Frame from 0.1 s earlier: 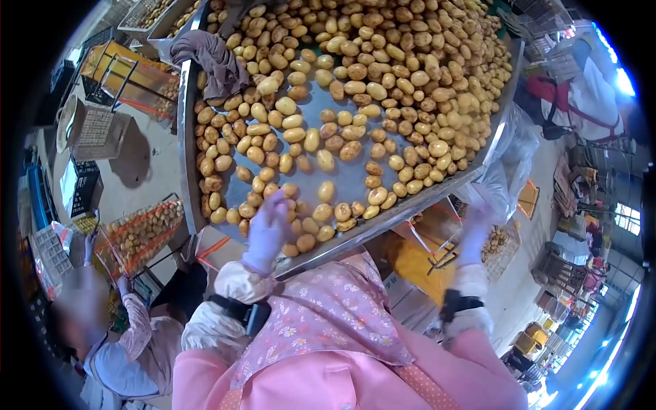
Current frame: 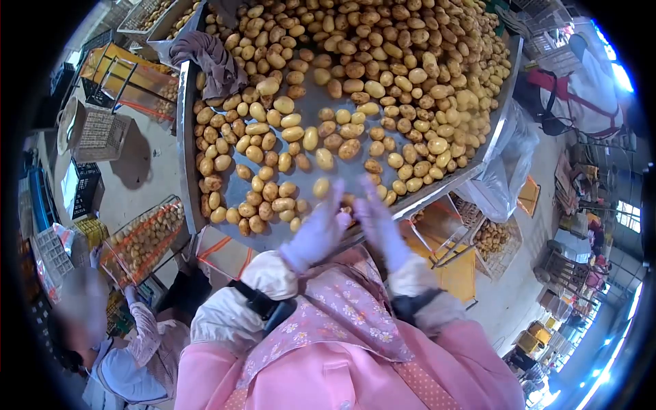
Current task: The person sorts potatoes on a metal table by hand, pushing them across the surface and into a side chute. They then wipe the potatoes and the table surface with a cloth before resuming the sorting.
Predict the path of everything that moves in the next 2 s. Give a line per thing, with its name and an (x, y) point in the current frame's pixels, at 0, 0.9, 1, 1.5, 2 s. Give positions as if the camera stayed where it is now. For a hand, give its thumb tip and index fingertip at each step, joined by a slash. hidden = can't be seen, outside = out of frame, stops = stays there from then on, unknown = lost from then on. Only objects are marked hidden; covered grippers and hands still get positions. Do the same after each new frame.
brown blemished potato: (346, 205) (509, 212) hidden hidden hidden
large brownish potato: (350, 150) (350, 150) (350, 150) (429, 163) (499, 182)
bunch of yellow potatoes: (213, 169) (219, 139) (264, 154) (242, 179) (263, 146)
left hand: (338, 217)/(335, 188) (235, 159)/(222, 140) (272, 166)/(260, 141) (258, 196)/(255, 176) (275, 158)/(275, 134)
right hand: (373, 198)/(372, 187) (497, 216)/(495, 212) (444, 195)/(451, 181) (319, 173)/(319, 155) (489, 184)/(494, 173)

